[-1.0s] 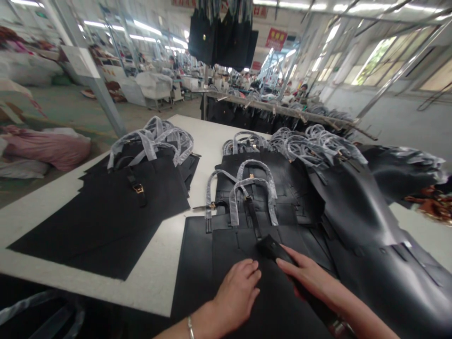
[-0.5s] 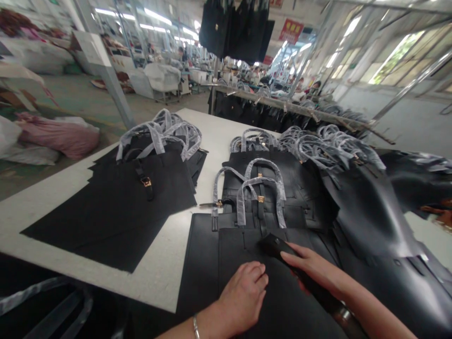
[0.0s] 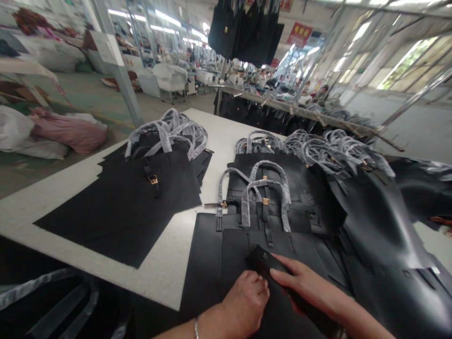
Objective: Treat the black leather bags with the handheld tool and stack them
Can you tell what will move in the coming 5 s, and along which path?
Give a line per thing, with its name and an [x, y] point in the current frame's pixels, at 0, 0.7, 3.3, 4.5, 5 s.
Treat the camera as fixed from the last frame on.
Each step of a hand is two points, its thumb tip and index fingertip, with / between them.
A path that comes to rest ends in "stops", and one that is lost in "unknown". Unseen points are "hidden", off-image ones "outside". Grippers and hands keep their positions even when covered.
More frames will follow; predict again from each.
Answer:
black handheld trimmer tool: [277, 275] [247, 248] [291, 281] [284, 258] [258, 242]
black leather bag panel with wrapped handle: [272, 290] [271, 281] [131, 214] stops
black leather bag panel with wrapped handle: [205, 264] [205, 264] [251, 276] [255, 288] [251, 285]
left hand: [265, 303]/[270, 297] [268, 303]/[266, 296] [236, 232]/[237, 225] [236, 230]/[235, 224] [223, 227]/[227, 216]
right hand: [272, 271]/[266, 257] [240, 244]/[237, 236] [294, 300]/[288, 266] [278, 257]/[273, 241] [250, 239]/[248, 231]

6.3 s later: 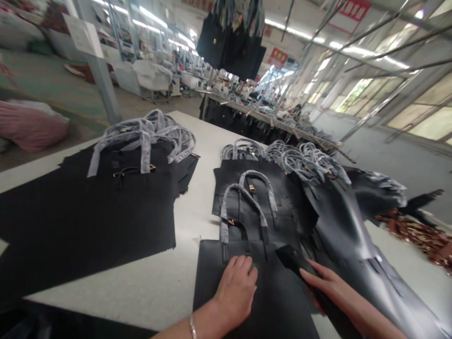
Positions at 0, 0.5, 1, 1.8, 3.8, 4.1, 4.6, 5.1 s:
black handheld trimmer tool: [304, 271] [288, 262] [298, 258] [359, 337] [317, 314] [296, 308] [284, 299] [290, 282]
black leather bag panel with wrapped handle: [258, 294] [249, 295] [248, 294] [241, 301] [257, 298] [260, 320] [261, 317] [261, 316]
left hand: [252, 289]/[256, 277] [268, 300]/[269, 278] [267, 304]/[267, 281] [258, 274]/[259, 257] [240, 243]/[238, 257] [253, 288]/[258, 276] [252, 295]/[257, 292] [253, 277]/[259, 277]
right hand: [296, 266]/[292, 257] [278, 254]/[275, 255] [286, 247]/[286, 251] [349, 329]/[334, 308] outside/[310, 299] [306, 338]/[290, 291] [299, 321]/[276, 283] [297, 302]/[283, 269]

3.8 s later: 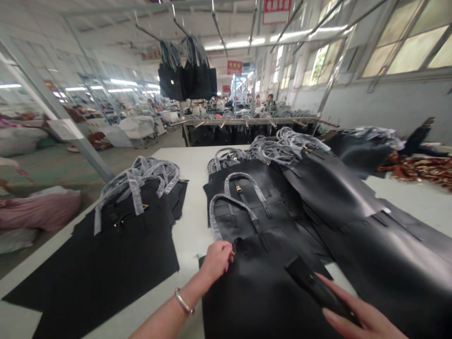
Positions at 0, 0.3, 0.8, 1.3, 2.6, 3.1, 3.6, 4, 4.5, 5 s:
black handheld trimmer tool: [316, 288] [289, 288] [271, 283] [277, 266] hidden hidden [323, 273] [304, 289] [279, 279] [295, 255]
black leather bag panel with wrapped handle: [258, 292] [261, 311] [262, 307] [264, 307] [262, 309] [242, 282] [219, 268] [239, 303] [236, 307] [239, 305]
left hand: [231, 246]/[233, 259] [248, 283]/[254, 271] [248, 290]/[253, 286] [245, 273]/[255, 272] [254, 282]/[256, 273] [219, 254]/[217, 254] [245, 217]/[244, 216] [260, 291]/[263, 275] [262, 301]/[264, 288] [264, 303]/[262, 280]
right hand: [324, 309]/[312, 277] [295, 312]/[285, 274] [278, 297]/[268, 271] [279, 281]/[274, 256] unknown

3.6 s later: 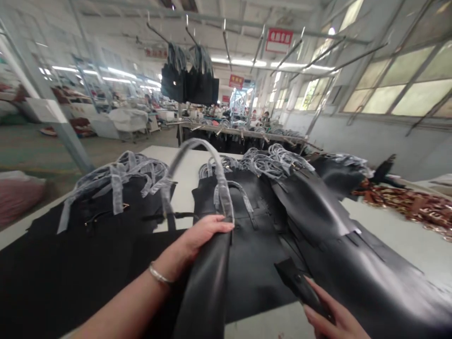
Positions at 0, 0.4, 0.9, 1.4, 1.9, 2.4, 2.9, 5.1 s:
black handheld trimmer tool: [302, 287] [283, 304] [260, 292] [278, 268] [280, 261] [240, 282] [229, 256] hidden
black leather bag panel with wrapped handle: [201, 278] [216, 317] [209, 319] [213, 318] [213, 315] [208, 317] [206, 316] [169, 199]
black leather bag panel with wrapped handle and gold buckle: [254, 264] [254, 264] [254, 264] [254, 264] [254, 264] [254, 264] [254, 264] [208, 250]
left hand: [235, 226]/[234, 225] [240, 305]/[245, 288] [241, 315]/[244, 302] [242, 317]/[243, 292] [246, 317]/[245, 292] [249, 337]/[253, 316] [246, 335]/[251, 322] [205, 261]/[204, 240]
right hand: [305, 300]/[303, 279] [283, 313]/[279, 290] [260, 301]/[255, 282] [270, 271]/[270, 257] [274, 258]/[275, 249] [234, 285]/[232, 270] [224, 263]/[228, 246] unknown

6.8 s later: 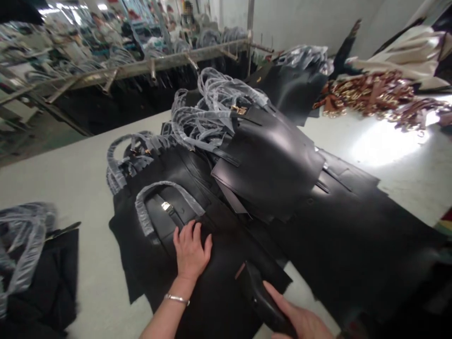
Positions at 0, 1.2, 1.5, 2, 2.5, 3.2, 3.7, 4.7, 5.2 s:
black handheld trimmer tool: hidden [266, 306] [258, 306] [245, 295] [234, 321] outside outside outside outside
black leather bag panel with wrapped handle and gold buckle: [208, 278] [196, 307] outside outside outside outside outside outside outside
left hand: [209, 235]/[201, 223] [205, 262]/[201, 248] [207, 298]/[200, 277] [208, 312]/[203, 285] [215, 311]/[204, 288] outside outside outside [162, 277]/[175, 260]

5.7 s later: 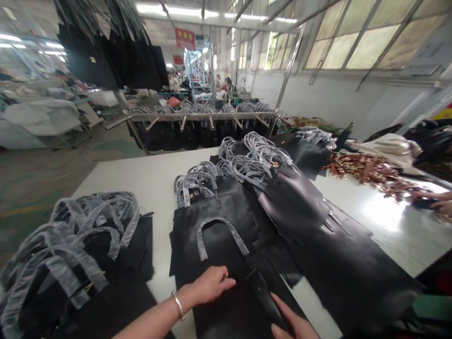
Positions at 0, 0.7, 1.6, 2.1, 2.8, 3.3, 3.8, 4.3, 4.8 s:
black handheld trimmer tool: [266, 299] [260, 307] [256, 322] [290, 313] [316, 317] [280, 296] [272, 270] [263, 275] [263, 295]
black leather bag panel with wrapped handle and gold buckle: [240, 301] [245, 329] [247, 334] [249, 324] [230, 327] [235, 327] [232, 317] [235, 320] [232, 322]
left hand: [233, 278]/[226, 280] [237, 304]/[240, 305] [241, 323]/[244, 316] [220, 287]/[215, 297] [242, 244]/[242, 262] [241, 304]/[245, 288] [244, 306]/[246, 289] stops
right hand: [271, 321]/[266, 292] [264, 319]/[259, 295] [258, 337]/[255, 307] [289, 327]/[291, 302] outside/[320, 312] [276, 296]/[276, 280] [265, 264]/[266, 258] [261, 278]/[260, 264] [258, 298]/[259, 284]

